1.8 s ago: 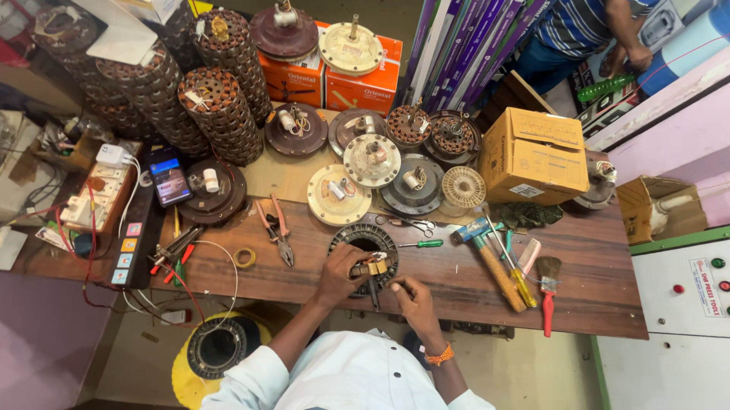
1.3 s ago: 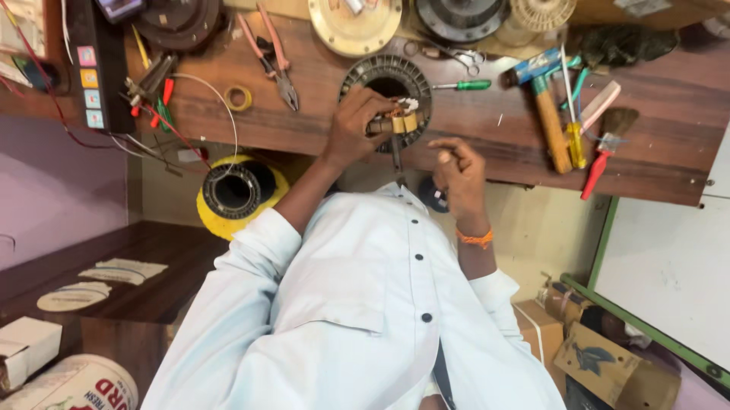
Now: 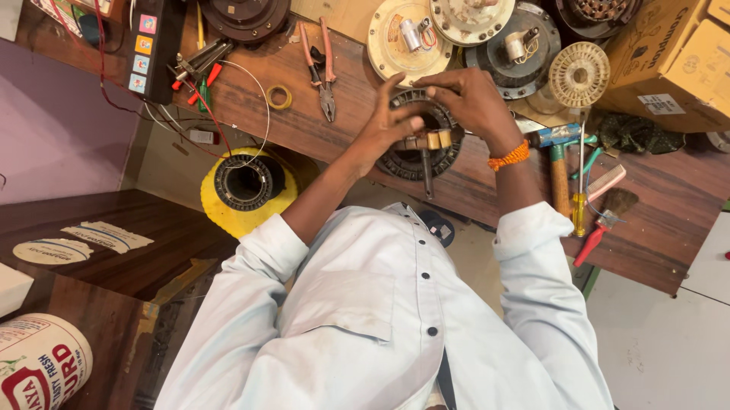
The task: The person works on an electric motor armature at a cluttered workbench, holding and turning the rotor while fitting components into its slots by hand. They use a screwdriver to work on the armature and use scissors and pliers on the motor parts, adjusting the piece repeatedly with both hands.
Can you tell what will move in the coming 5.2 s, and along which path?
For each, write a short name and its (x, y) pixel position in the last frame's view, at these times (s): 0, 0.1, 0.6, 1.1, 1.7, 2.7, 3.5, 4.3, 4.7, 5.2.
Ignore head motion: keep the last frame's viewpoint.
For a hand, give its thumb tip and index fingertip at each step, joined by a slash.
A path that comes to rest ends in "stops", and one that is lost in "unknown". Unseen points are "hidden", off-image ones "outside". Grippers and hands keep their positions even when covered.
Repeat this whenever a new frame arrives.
motor armature with shaft and copper windings: (424, 139) (429, 153) (433, 157) (431, 155) (437, 154) (441, 157) (440, 159) (450, 155) (445, 159) (442, 162)
left hand: (415, 120)/(400, 84) (425, 136)/(413, 85) (428, 150)/(435, 101) (430, 169)/(441, 127) (436, 162)/(436, 140) (434, 146)/(444, 128) (443, 167)/(437, 148) (448, 142)/(432, 95) (440, 151)/(443, 114) (449, 154)/(456, 139)
right hand: (427, 91)/(421, 82) (428, 97)/(422, 90) (456, 198)/(449, 204) (455, 209)/(449, 209) (442, 104)/(443, 98) (454, 186)/(458, 193) (484, 162)/(487, 159) (444, 113)/(444, 110) (456, 182)/(462, 178) (462, 204)/(467, 208)

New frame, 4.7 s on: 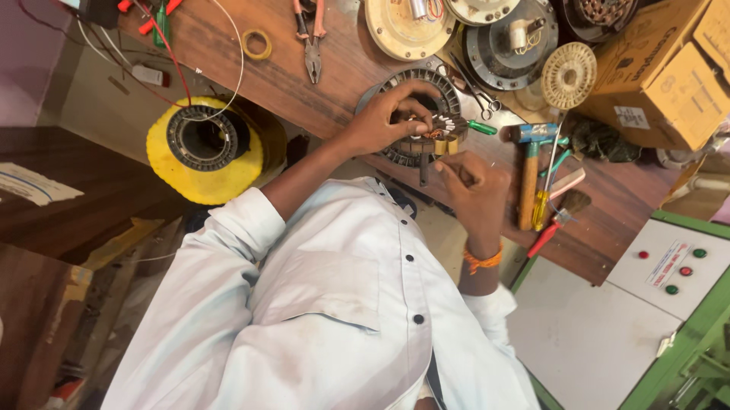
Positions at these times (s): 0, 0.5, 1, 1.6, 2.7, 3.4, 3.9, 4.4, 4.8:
left hand: (426, 130)/(435, 90) (435, 134)/(444, 119) (426, 152)/(436, 123) (428, 149)/(428, 126) (431, 123)/(437, 115) (420, 155)/(428, 131) (430, 153)/(431, 127) (434, 127)/(432, 75) (425, 135)/(436, 87)
right hand: (438, 165)/(444, 162) (437, 187)/(442, 192) (478, 165)/(480, 162) (432, 87)/(435, 79) (443, 184)/(443, 186) (482, 162)/(490, 164) (438, 74)/(449, 66) (448, 94)/(456, 89) (442, 175)/(446, 173)

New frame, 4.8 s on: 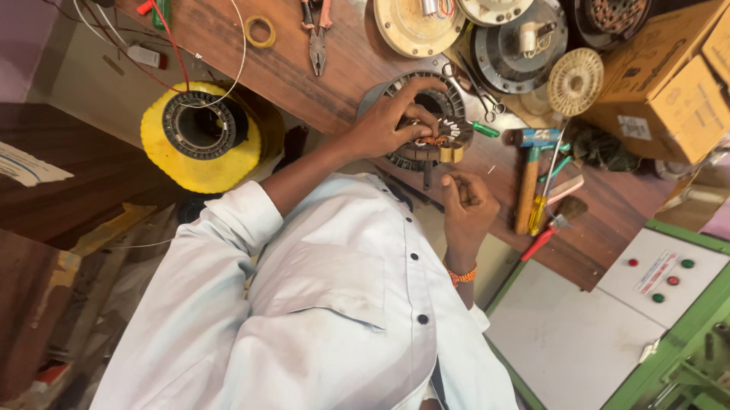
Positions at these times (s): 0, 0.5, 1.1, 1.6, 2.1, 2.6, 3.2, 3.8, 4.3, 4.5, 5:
motor armature with shaft and copper windings: (433, 146) (431, 145) (431, 142) (437, 135) (435, 144) (432, 147) (431, 141) (417, 140) (429, 143) (432, 145) (435, 146)
left hand: (430, 134)/(444, 86) (429, 159)/(445, 123) (433, 148)/(431, 128) (429, 114)/(408, 65) (431, 134)/(444, 79) (431, 167)/(448, 119) (419, 151)/(433, 125) (420, 161)/(400, 113) (424, 131)/(424, 74) (430, 133)/(437, 72) (430, 169)/(459, 112)
right hand: (444, 176)/(448, 174) (464, 179)/(467, 180) (445, 99)/(451, 93) (434, 70)/(439, 65) (449, 168)/(456, 163) (439, 186)/(438, 187) (452, 128)/(453, 116) (410, 78)/(415, 68) (459, 127)/(462, 120) (459, 160)/(462, 154) (430, 189)/(429, 192)

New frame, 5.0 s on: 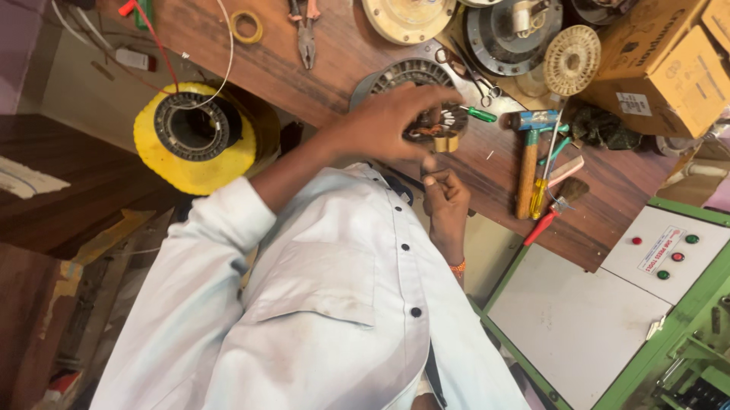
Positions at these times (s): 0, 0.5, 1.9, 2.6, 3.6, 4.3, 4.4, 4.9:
motor armature with shaft and copper windings: (431, 134) (429, 129) (397, 128) (415, 133) (407, 129) (408, 127) (413, 129) (420, 126)
left hand: (428, 158)/(453, 99) (427, 145)/(432, 118) (398, 109)/(401, 51) (407, 113)/(416, 72) (400, 138)/(421, 113) (401, 131)/(407, 110) (408, 132)/(412, 110) (426, 137)/(422, 108)
right hand: (429, 179)/(428, 182) (474, 141)/(479, 137) (411, 125)/(428, 119) (429, 170)/(434, 175) (420, 168)/(422, 174) (455, 156)/(457, 158) (458, 139)/(462, 142) (462, 123)/(475, 129)

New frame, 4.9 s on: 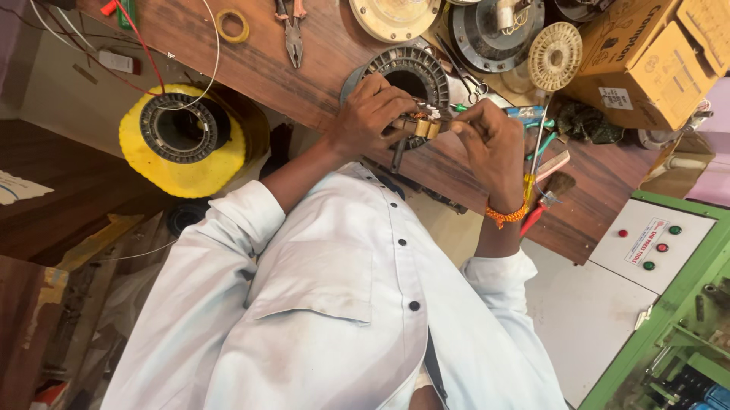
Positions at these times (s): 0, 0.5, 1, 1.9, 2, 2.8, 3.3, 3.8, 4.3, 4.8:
left hand: (417, 134)/(412, 106) (406, 138)/(405, 106) (406, 104)/(412, 44) (405, 112)/(441, 59) (406, 113)/(438, 68) (403, 138)/(417, 104) (408, 131)/(411, 110) (405, 94)/(385, 66) (410, 117)/(432, 71) (408, 138)/(424, 104)
right hand: (452, 119)/(465, 125) (424, 58)/(437, 54) (409, 69)/(421, 59) (411, 156)/(415, 165) (409, 158)/(413, 166) (426, 162)/(432, 165) (436, 88)/(445, 88) (416, 69)/(425, 64) (422, 142)/(429, 145) (407, 161)/(409, 167)

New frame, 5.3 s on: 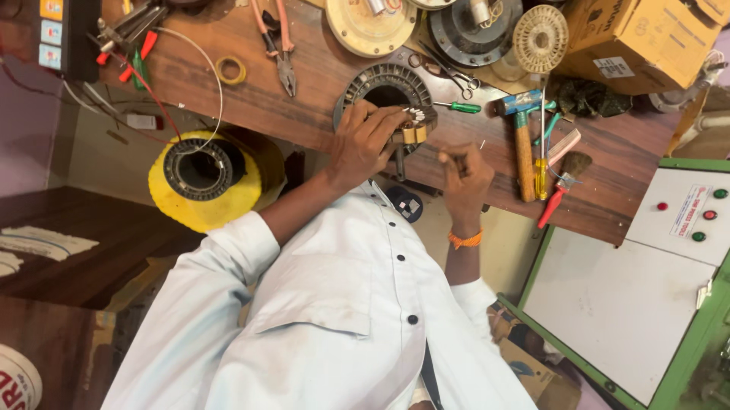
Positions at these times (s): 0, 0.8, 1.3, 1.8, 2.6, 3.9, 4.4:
left hand: (398, 142)/(404, 114) (390, 136)/(384, 100) (401, 111)/(396, 50) (399, 118)/(405, 57) (406, 143)/(405, 115) (400, 122)/(398, 102) (412, 130)/(407, 105)
right hand: (439, 152)/(444, 155) (397, 78)/(396, 65) (406, 88)/(408, 76) (412, 146)/(419, 150) (442, 131)/(447, 128) (424, 166)/(431, 171) (411, 184)/(414, 187)

